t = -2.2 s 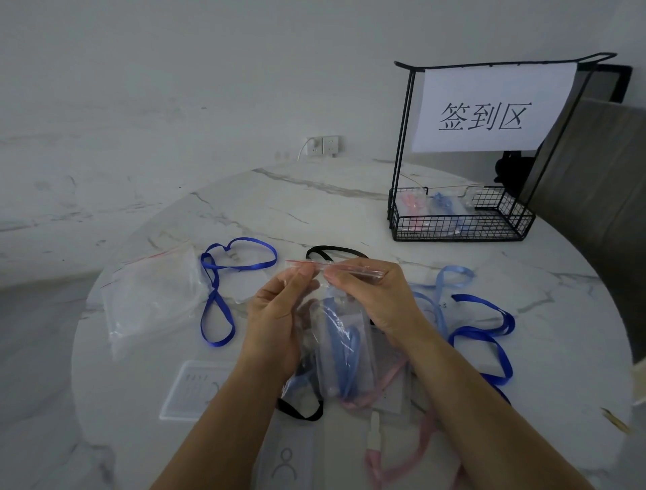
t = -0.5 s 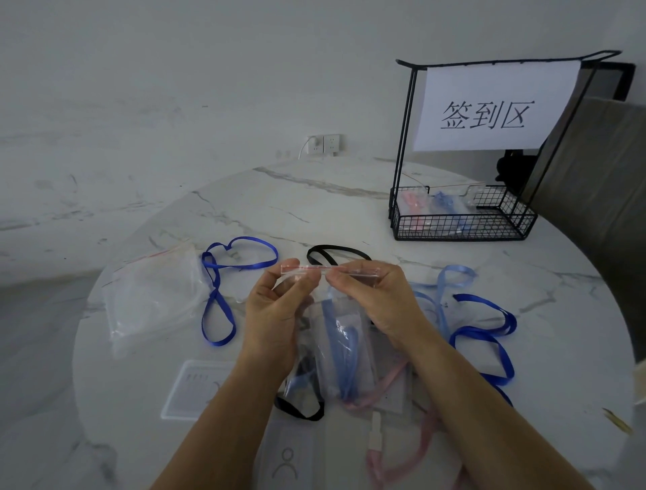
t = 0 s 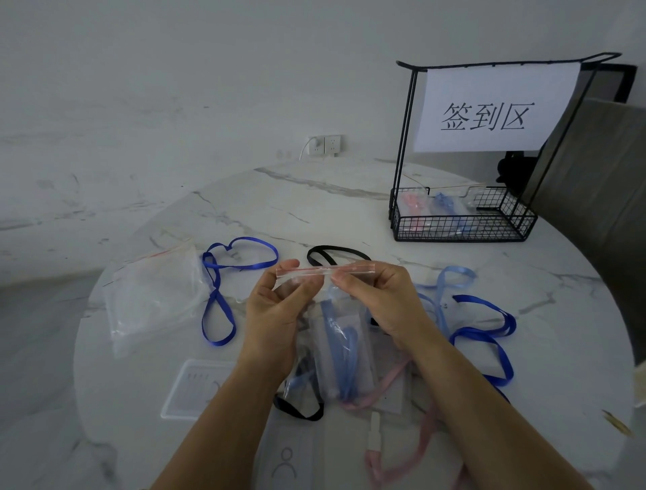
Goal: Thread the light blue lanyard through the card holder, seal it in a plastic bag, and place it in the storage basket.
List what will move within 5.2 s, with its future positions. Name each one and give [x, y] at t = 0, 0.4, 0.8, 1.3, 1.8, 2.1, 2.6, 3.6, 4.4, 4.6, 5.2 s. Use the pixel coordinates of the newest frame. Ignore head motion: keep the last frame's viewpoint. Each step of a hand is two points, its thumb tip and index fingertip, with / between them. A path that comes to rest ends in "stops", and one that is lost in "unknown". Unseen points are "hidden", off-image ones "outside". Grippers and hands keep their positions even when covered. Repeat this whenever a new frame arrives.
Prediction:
clear zip bag containing a light blue lanyard badge: [340, 338] [335, 338] [332, 337] [332, 335] [338, 336] [340, 336] [337, 336] [471, 230] [520, 191] [508, 193] [498, 198]
left hand: [318, 279]/[305, 261] [316, 278]/[300, 260] [312, 277]/[297, 261] [312, 275]/[300, 260] [315, 273]/[312, 270] [305, 270]/[311, 275] [286, 264]/[301, 269] [362, 236]/[366, 235] [407, 275]/[397, 257] stops
right hand: [334, 274]/[332, 270] [335, 273]/[332, 270] [342, 272]/[338, 272] [350, 267]/[345, 266] [345, 265]/[341, 276] [342, 272]/[341, 272] [345, 266]/[337, 269] [440, 233]/[439, 237] [523, 195]/[528, 196] [514, 199]/[524, 201] [492, 212]/[502, 205]

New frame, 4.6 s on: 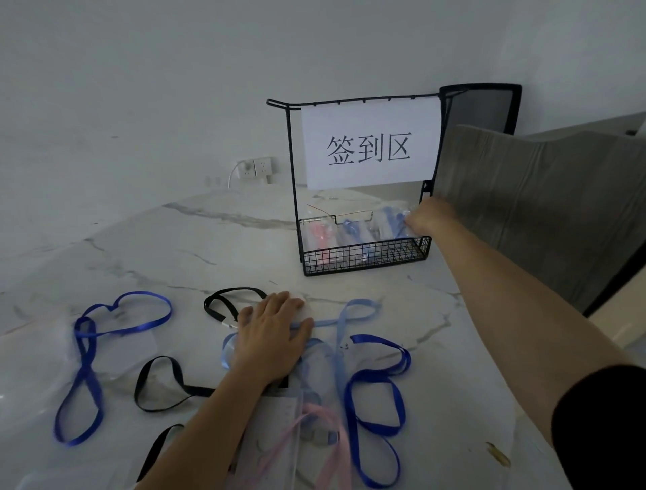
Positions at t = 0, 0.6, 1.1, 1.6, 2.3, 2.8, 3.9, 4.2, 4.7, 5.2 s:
clear zip bag containing a light blue lanyard badge: [396, 224] [388, 228] [387, 244] stops
card holder with light blue lanyard: [323, 380] [323, 380] [323, 380] [317, 384] outside hidden [78, 428] [78, 429] [50, 402] [52, 364]
card holder with pink lanyard: [283, 445] [283, 445] [283, 445] [283, 445] [308, 446] [279, 487] stops
left hand: [309, 315]/[301, 295] [311, 315]/[303, 296] [301, 313]/[301, 296] [251, 307]/[262, 295] [260, 345]/[264, 326] [197, 319]/[213, 346] [176, 302]/[185, 304] [168, 299]/[175, 297] [145, 294]/[164, 290] [157, 319]/[170, 301]
right hand: [413, 222]/[423, 223] [397, 236]/[406, 228] [386, 229]/[385, 218] [339, 317]/[342, 317] [236, 130]/[214, 152] [292, 90]/[282, 114] [316, 294]/[296, 250] [215, 344]/[218, 276] [230, 306]/[235, 338] [204, 351]/[199, 380]

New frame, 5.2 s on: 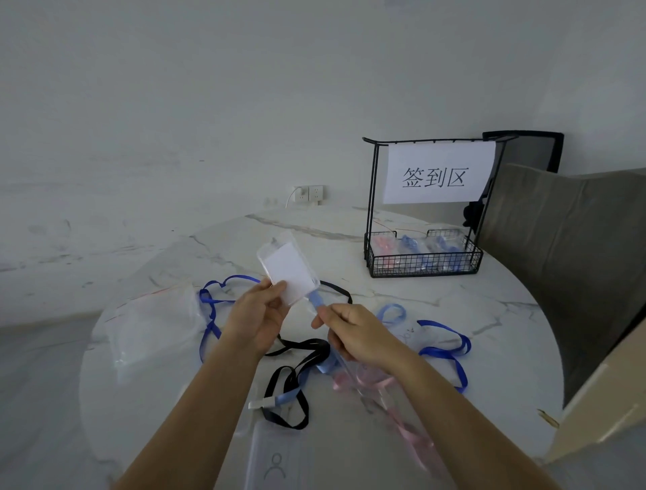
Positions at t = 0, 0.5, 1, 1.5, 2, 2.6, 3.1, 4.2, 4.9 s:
card holder with light blue lanyard: [289, 271] [284, 280] [343, 316] [301, 289] [333, 314] [329, 313] [333, 313] [322, 315] [299, 304]
left hand: [284, 283]/[293, 272] [278, 289]/[269, 280] [323, 324]/[332, 308] [296, 300]/[292, 286] [321, 321]/[325, 301] [327, 337]/[332, 296] [314, 328]/[335, 298] [300, 316]/[297, 310] [240, 293]/[245, 302]
right hand: [321, 306]/[315, 328] [328, 312]/[335, 342] [365, 238]/[361, 258] [336, 335]/[334, 360] [346, 300]/[339, 291] [338, 303]/[338, 319] [342, 309]/[344, 311] [339, 330]/[342, 311] [307, 309]/[316, 308]

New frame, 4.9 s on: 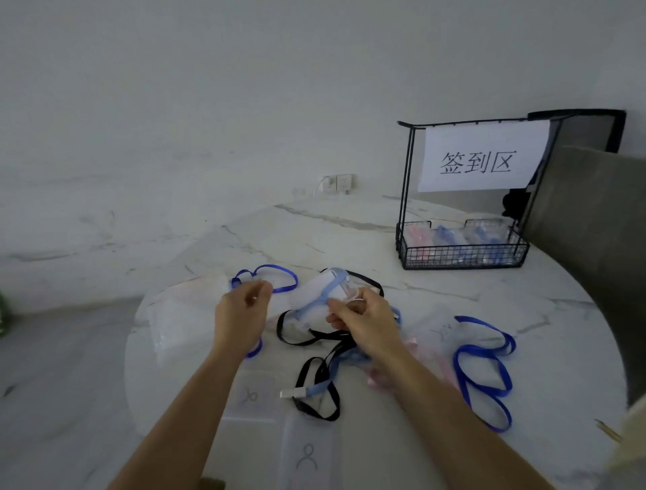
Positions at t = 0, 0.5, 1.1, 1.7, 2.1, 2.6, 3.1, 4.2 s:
card holder with light blue lanyard: [323, 297] [324, 299] [360, 280] [377, 277] [354, 290] [354, 292] [332, 309] [329, 311]
clear zip bag with red seal line: [187, 314] [192, 296] [244, 297] [267, 312] [264, 297] [267, 268] [266, 271] [277, 322]
left hand: [265, 285]/[270, 294] [204, 305]/[202, 310] [251, 285]/[256, 284] [317, 324]/[302, 325] [283, 313]/[284, 321] [274, 309]/[279, 297] [277, 308]/[279, 308] [302, 288]/[306, 285]
right hand: [332, 302]/[341, 302] [332, 302]/[340, 302] [364, 285]/[372, 284] [379, 285]/[391, 272] [358, 295]/[376, 276] [357, 298]/[375, 266] [338, 318]/[347, 281] [337, 312]/[351, 286]

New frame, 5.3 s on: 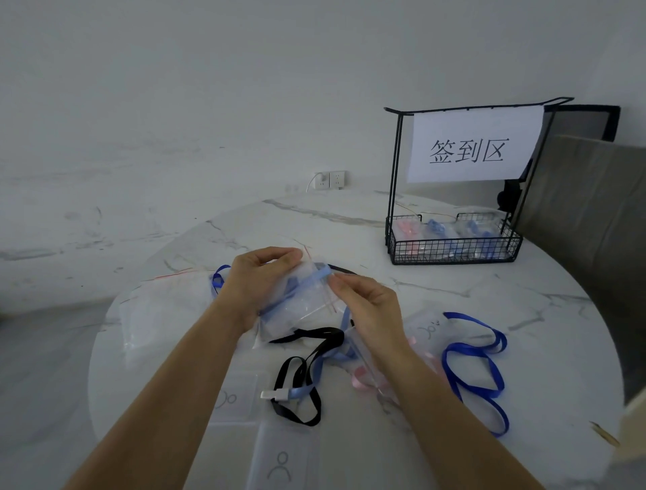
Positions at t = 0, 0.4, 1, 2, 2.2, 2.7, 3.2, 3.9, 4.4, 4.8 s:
card holder with light blue lanyard: [297, 296] [282, 302] [284, 309] [314, 307] [324, 313] [315, 320] [336, 340] [342, 339] stops
clear zip bag with red seal line: [291, 298] [280, 300] [283, 305] [315, 297] [322, 296] [319, 302] [334, 325] [343, 320] [352, 325] [352, 326]
left hand: [299, 254]/[300, 253] [305, 261]/[311, 258] [304, 253]/[306, 251] [286, 246]/[299, 250] [290, 247]/[299, 247] [293, 246]/[300, 247] [302, 275]/[309, 277] [303, 267]/[310, 269] [314, 275]/[320, 275] [324, 281]/[328, 280]
right hand: [332, 279]/[330, 276] [318, 287]/[314, 280] [326, 289]/[315, 287] [354, 257]/[347, 245] [355, 243]/[356, 227] [342, 274]/[338, 280] [349, 274]/[345, 280] [347, 269]/[343, 268] [345, 276]/[345, 275] [344, 285]/[342, 275]

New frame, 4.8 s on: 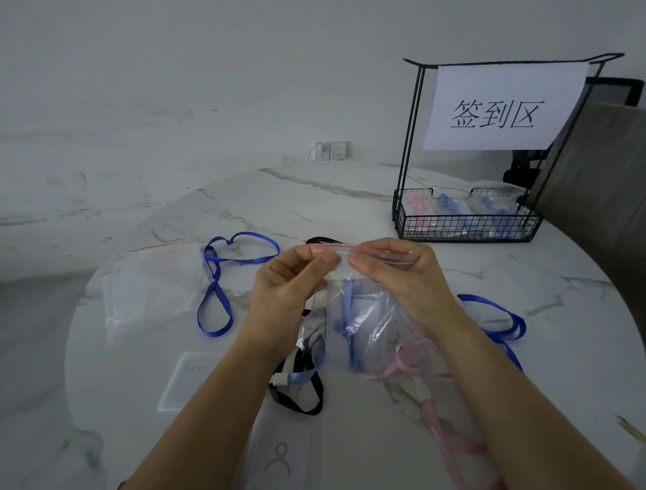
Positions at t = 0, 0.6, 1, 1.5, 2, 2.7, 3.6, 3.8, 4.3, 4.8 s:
card holder with light blue lanyard: [355, 325] [358, 324] [352, 325] [346, 326] [344, 328] [344, 328] [340, 327] stops
clear zip bag with red seal line: [361, 309] [365, 311] [357, 310] [349, 311] [343, 313] [341, 315] [336, 311] [337, 312] [339, 311] [339, 305]
left hand: [332, 257]/[335, 256] [335, 263]/[342, 259] [322, 253]/[333, 258] [325, 260]/[321, 252] [331, 262]/[320, 243] [334, 266]/[320, 237] [324, 263]/[313, 240] [327, 264]/[314, 242] [311, 250]/[323, 252] [292, 247]/[309, 246]
right hand: [355, 263]/[351, 251] [353, 263]/[354, 257] [359, 264]/[361, 259] [356, 264]/[357, 261] [355, 265]/[357, 262] [357, 268]/[361, 266] [360, 255]/[359, 252] [353, 260]/[353, 256] [352, 257]/[349, 258] [356, 279]/[350, 264]

